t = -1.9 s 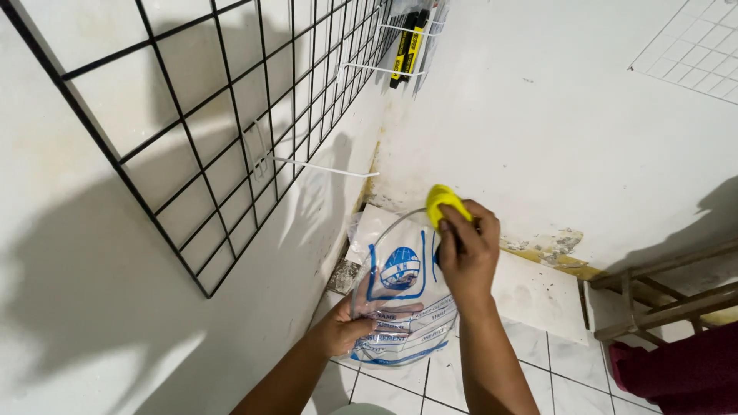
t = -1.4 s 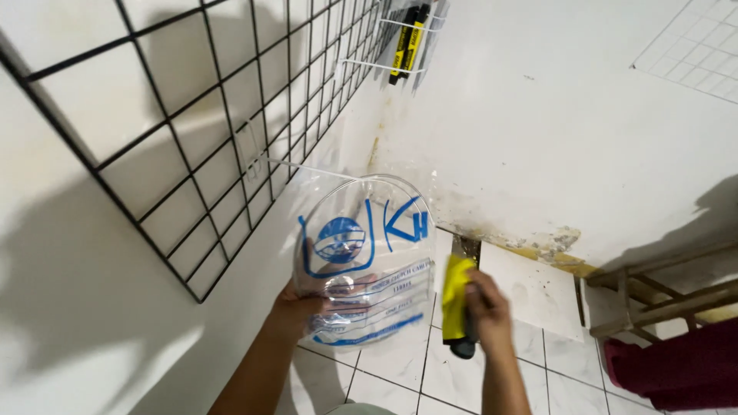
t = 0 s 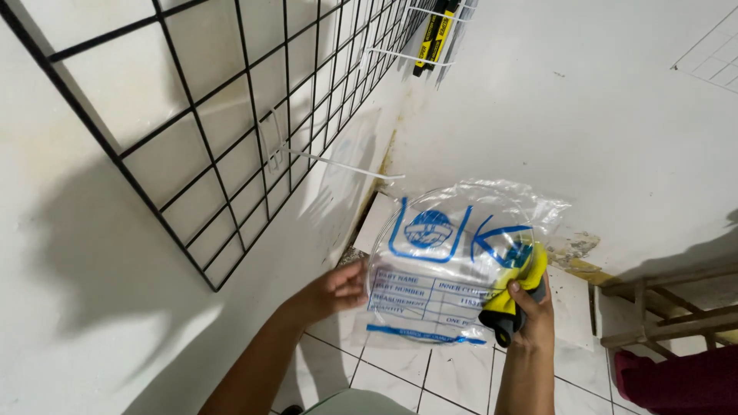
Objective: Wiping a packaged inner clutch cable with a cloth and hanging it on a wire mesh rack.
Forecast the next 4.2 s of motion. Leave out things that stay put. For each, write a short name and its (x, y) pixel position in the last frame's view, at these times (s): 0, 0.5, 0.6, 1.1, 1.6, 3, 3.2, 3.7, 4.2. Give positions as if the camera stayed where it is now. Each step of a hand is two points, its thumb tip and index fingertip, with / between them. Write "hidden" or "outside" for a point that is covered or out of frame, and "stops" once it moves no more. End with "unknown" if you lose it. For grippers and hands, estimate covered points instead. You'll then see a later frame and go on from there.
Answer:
clutch cable in clear plastic bag with blue print: (452, 263) (429, 287) (430, 288) (418, 290) (403, 276) (424, 229) (421, 231) (376, 303) (387, 300)
yellow and gray cloth: (515, 294) (495, 303) (496, 303) (495, 305) (481, 305) (384, 276) (378, 291) (415, 269) (449, 269)
left hand: (364, 303)/(380, 263) (359, 222)/(393, 203) (364, 221)/(395, 203) (349, 214)/(375, 196) (332, 206)/(344, 182) (363, 249)/(387, 225) (365, 254)/(386, 226) (368, 275)/(399, 251) (336, 256)/(363, 226)
right hand: (510, 288)/(520, 260) (490, 303)/(498, 268) (491, 304)/(500, 267) (488, 299)/(504, 266) (465, 315)/(495, 263) (382, 271)/(397, 225) (364, 297)/(382, 245) (398, 289)/(413, 231) (441, 249)/(451, 237)

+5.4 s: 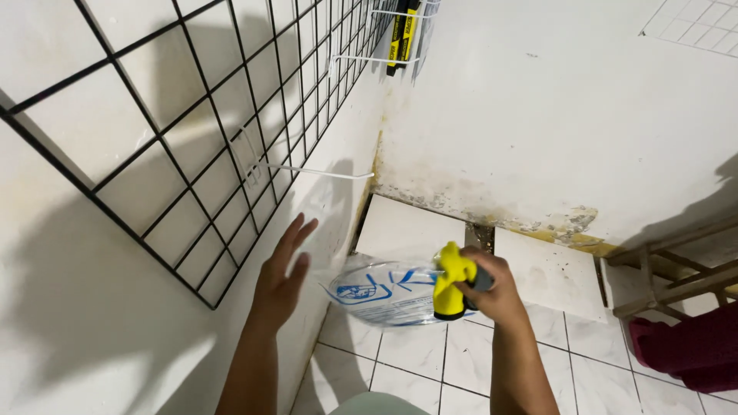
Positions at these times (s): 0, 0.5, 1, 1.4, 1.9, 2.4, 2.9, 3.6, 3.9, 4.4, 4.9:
clutch cable in clear plastic bag with blue print: (386, 290) (376, 314) (311, 278) (327, 277) (371, 288) (311, 296) (406, 255) (392, 248) (352, 296) (353, 308) (374, 300)
yellow and gray cloth: (455, 281) (425, 295) (410, 276) (409, 299) (447, 289) (397, 284) (454, 291) (485, 275) (380, 282) (388, 290) (439, 281)
left hand: (303, 264)/(307, 221) (390, 271)/(391, 267) (401, 255)/(392, 262) (392, 245)/(384, 249) (373, 257)/(370, 249) (381, 250)/(379, 246) (340, 240)/(328, 207) (343, 267)/(349, 255) (346, 287)/(348, 279) (343, 299)/(349, 289) (338, 299)/(345, 291)
right hand: (449, 281)/(454, 263) (422, 297)/(422, 277) (394, 282)/(409, 250) (406, 300)/(409, 283) (443, 298)/(454, 268) (397, 289)/(398, 271) (461, 281)/(460, 270) (486, 273)/(492, 262) (401, 308)/(383, 276) (395, 290)/(383, 271) (447, 285)/(439, 259)

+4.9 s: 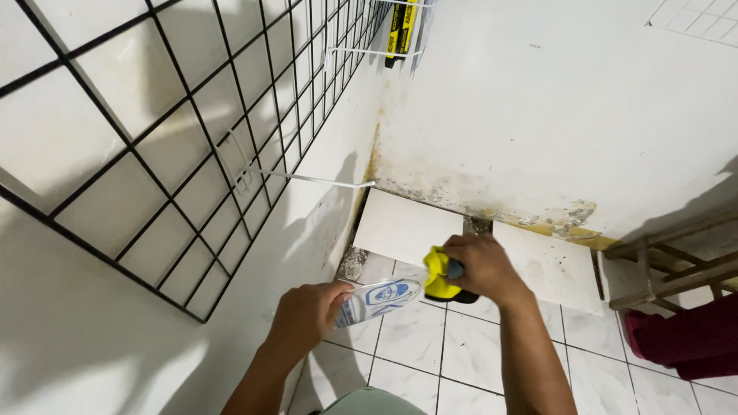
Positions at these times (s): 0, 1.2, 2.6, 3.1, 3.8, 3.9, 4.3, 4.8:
clutch cable in clear plastic bag with blue print: (378, 297) (373, 299) (369, 292) (376, 275) (368, 273) stops
yellow and gray cloth: (444, 277) (428, 284) (445, 285) (429, 280) (453, 247) (445, 246) (469, 246) (437, 276)
left hand: (341, 297)/(348, 289) (348, 312)/(345, 271) (360, 267)/(367, 266) (334, 241)/(341, 246) (312, 236)/(317, 239) (312, 235)/(318, 238) (300, 232)/(307, 236) (304, 235)/(309, 239)
right hand: (452, 281)/(444, 254) (436, 290)/(431, 265) (448, 281)/(449, 266) (423, 279)/(431, 253) (468, 245)/(460, 208) (452, 260)/(457, 212) (479, 226)/(483, 219) (427, 268)/(437, 242)

